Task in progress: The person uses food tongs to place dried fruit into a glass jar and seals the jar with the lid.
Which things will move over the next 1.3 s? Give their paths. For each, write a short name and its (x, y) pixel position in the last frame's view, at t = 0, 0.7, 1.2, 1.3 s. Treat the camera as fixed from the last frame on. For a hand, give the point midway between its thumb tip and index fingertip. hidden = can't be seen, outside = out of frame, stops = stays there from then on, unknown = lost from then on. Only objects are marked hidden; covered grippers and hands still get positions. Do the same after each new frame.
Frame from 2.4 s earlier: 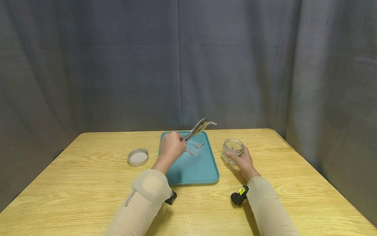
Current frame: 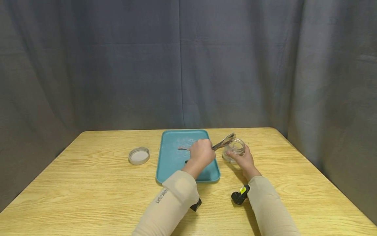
metal food tongs: (216, 147) (212, 144) (204, 140) (199, 139)
left hand: (209, 151) (209, 148) (203, 143) (201, 142)

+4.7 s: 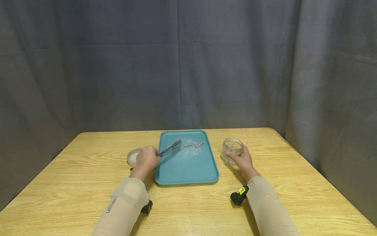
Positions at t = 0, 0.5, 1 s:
metal food tongs: (161, 153) (163, 147) (170, 142)
pink dried fruit strip: (187, 146) (186, 134) (197, 128)
left hand: (160, 157) (162, 151) (171, 145)

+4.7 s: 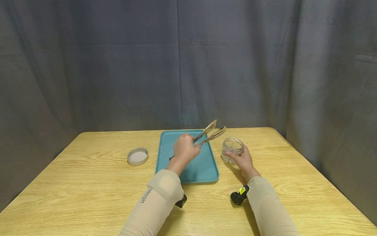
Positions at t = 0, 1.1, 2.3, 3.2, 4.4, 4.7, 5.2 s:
metal food tongs: (199, 141) (188, 148) (188, 152) (183, 149) (201, 140) (206, 145) (212, 151)
short pink dried fruit strip: hidden hidden (200, 145) (197, 138) (222, 125) (227, 130) (233, 136)
left hand: (198, 143) (186, 151) (185, 155) (182, 153) (199, 143) (204, 147) (209, 153)

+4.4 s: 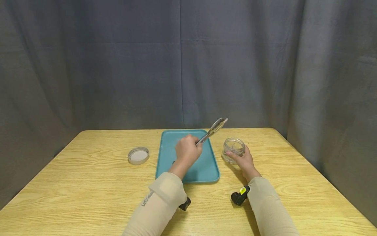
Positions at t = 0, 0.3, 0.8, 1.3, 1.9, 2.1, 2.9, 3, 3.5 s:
metal food tongs: (201, 140) (207, 145) (212, 151) (214, 152) (214, 152) (214, 152) (209, 144) (206, 143) (186, 135)
short pink dried fruit strip: (223, 125) (228, 130) (234, 137) hidden hidden hidden hidden hidden hidden
left hand: (200, 143) (205, 147) (209, 153) (210, 155) (211, 156) (212, 153) (207, 145) (205, 143) (188, 137)

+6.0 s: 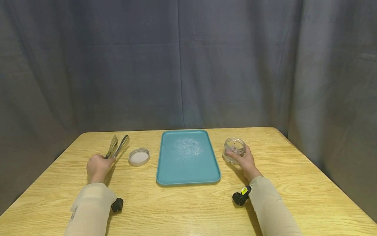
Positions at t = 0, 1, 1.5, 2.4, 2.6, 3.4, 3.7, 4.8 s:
clear glass jar: (234, 150) (234, 150) (234, 150) (234, 150) (234, 150) (234, 150) (235, 150) (227, 135)
round jar lid: (139, 157) (139, 157) (139, 157) (139, 157) (139, 157) (140, 155) (141, 154) (145, 141)
left hand: (116, 159) (115, 162) (116, 160) (141, 153) (143, 154) (142, 152) (143, 150) (147, 139)

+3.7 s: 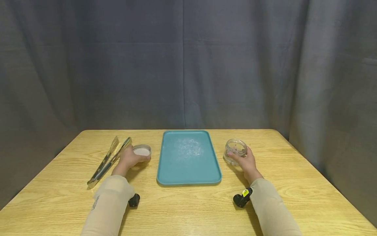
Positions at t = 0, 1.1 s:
clear glass jar: (236, 151) (228, 136)
round jar lid: (141, 153) (146, 140)
left hand: (144, 149) (148, 138)
right hand: (234, 147) (226, 132)

